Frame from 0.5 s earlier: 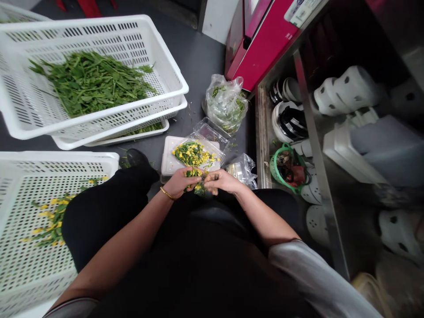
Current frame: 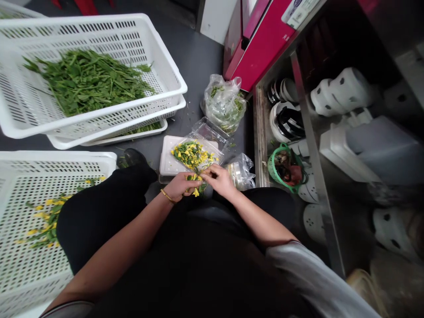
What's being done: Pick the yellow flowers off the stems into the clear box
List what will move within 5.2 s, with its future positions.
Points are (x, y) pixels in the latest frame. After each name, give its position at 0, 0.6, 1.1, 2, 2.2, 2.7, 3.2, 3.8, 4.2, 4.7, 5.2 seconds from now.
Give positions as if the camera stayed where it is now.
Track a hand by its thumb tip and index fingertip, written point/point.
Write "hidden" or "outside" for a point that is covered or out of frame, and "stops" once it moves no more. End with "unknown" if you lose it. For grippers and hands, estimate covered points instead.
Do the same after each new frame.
bunch of yellow-flowered green stems: (194, 184) (180, 177) (186, 178) (189, 175) (190, 180) (177, 175) (181, 175) (182, 175) (184, 177) (184, 178) (185, 182)
left hand: (204, 183)/(199, 184) (182, 168)/(183, 172) (194, 168)/(191, 168) (198, 171)/(194, 170) (199, 175)/(196, 174) (180, 172)/(181, 170) (192, 168)/(189, 167) (188, 168)/(186, 166) (194, 169)/(186, 171) (193, 168)/(188, 170) (190, 168)/(190, 171)
right hand: (199, 176)/(200, 179) (203, 150)/(204, 149) (203, 155)/(202, 152) (196, 167)/(200, 170) (199, 175)/(201, 177) (209, 195)/(206, 191) (202, 172)/(202, 171) (191, 156)/(193, 156) (194, 155)/(195, 154) (207, 159)/(209, 162) (198, 157)/(200, 159)

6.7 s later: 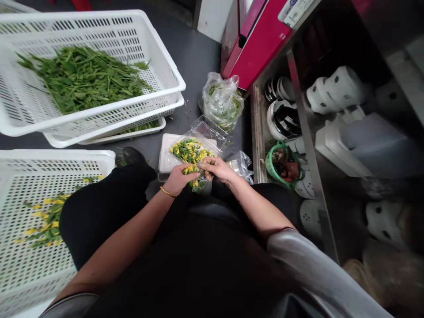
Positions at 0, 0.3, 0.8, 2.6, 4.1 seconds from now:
bunch of yellow-flowered green stems: (192, 176) (182, 174) (181, 169) (47, 210) hidden
left hand: (202, 177)/(198, 174) (189, 170)/(189, 167) (188, 161)/(187, 161) (47, 202)/(38, 202) (184, 156)/(182, 159)
right hand: (198, 167)/(201, 171) (200, 179)/(205, 185) (192, 153)/(193, 152) (188, 156)/(189, 157) (189, 142)/(189, 143)

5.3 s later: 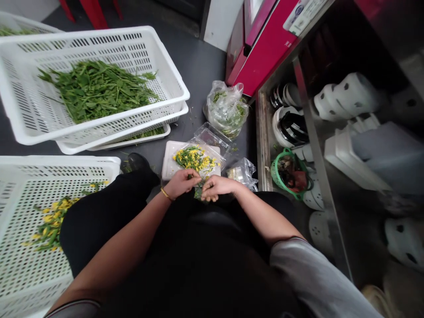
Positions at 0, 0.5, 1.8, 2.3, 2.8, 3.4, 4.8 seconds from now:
bunch of yellow-flowered green stems: hidden hidden (182, 166) (193, 180) (166, 167) (186, 187) (160, 167)
left hand: (201, 178)/(197, 180) (188, 165)/(186, 165) (194, 167)/(189, 166) (201, 185)/(198, 184) (180, 161)/(178, 163) (189, 184)/(188, 188) (170, 160)/(171, 158)
right hand: (200, 198)/(202, 202) (193, 155)/(195, 157) (201, 163)/(202, 162) (203, 205)/(205, 204) (191, 170)/(194, 170) (208, 172)/(211, 179) (184, 160)/(187, 158)

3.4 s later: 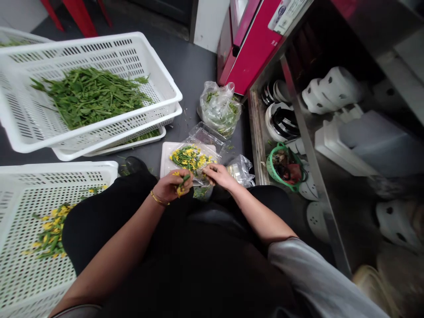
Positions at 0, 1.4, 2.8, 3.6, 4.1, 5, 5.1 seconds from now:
bunch of yellow-flowered green stems: (182, 182) (156, 165) (169, 168) (179, 173) (193, 195) (180, 174) (187, 173)
left hand: (185, 179)/(184, 183) (164, 158)/(166, 156) (180, 161)/(178, 162) (193, 175)/(185, 180) (202, 204)/(196, 202) (193, 169)/(191, 172) (198, 177)/(196, 176)
right hand: (203, 168)/(206, 175) (180, 159)/(182, 157) (197, 161)/(199, 161) (186, 167)/(191, 169) (196, 194)/(203, 199) (208, 164)/(207, 164) (206, 169)/(207, 170)

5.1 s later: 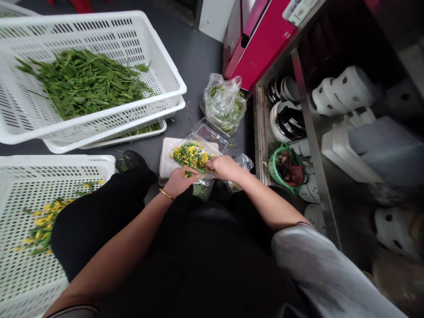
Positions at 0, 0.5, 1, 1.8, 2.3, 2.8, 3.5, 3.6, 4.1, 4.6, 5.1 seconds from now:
bunch of yellow-flowered green stems: (189, 173) (192, 190) (191, 188) (168, 173) (170, 167) (180, 168) (179, 173) (178, 170) (187, 178) stops
left hand: (201, 178)/(199, 176) (205, 192)/(200, 193) (203, 186)/(196, 186) (174, 172)/(180, 169) (180, 159)/(177, 161) (193, 161)/(188, 162) (191, 166)/(188, 169) (191, 164)/(186, 167) (200, 174)/(195, 177) (202, 181)/(198, 182) (198, 181)/(196, 185)
right hand: (209, 169)/(210, 170) (207, 196)/(207, 197) (203, 193)/(204, 194) (201, 198)/(205, 198) (201, 158)/(199, 158) (198, 164)/(198, 165) (205, 169)/(206, 166) (207, 168)/(207, 165) (200, 181)/(203, 182) (201, 177)/(202, 180) (210, 167)/(207, 167)

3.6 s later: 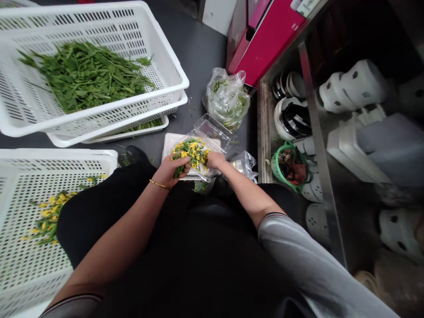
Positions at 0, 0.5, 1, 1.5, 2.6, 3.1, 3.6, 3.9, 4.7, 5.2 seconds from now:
bunch of yellow-flowered green stems: (180, 165) (189, 174) (190, 172) (191, 175) (193, 185) (188, 173) (195, 183) (191, 189) (182, 172) (191, 185)
left hand: (193, 159)/(188, 163) (202, 170)/(197, 173) (203, 177)/(200, 178) (199, 177)/(198, 181) (203, 187)/(203, 185) (197, 172)/(202, 162) (207, 183)/(208, 174) (205, 194)/(210, 186) (189, 174)/(195, 162) (200, 190)/(207, 180)
right hand: (209, 165)/(209, 161) (202, 177)/(205, 178) (203, 173)/(203, 176) (211, 163)/(208, 164) (211, 155)/(212, 157) (209, 155)/(209, 157) (208, 183)/(207, 181) (216, 193)/(216, 192) (205, 156)/(205, 155) (199, 185)/(198, 182)

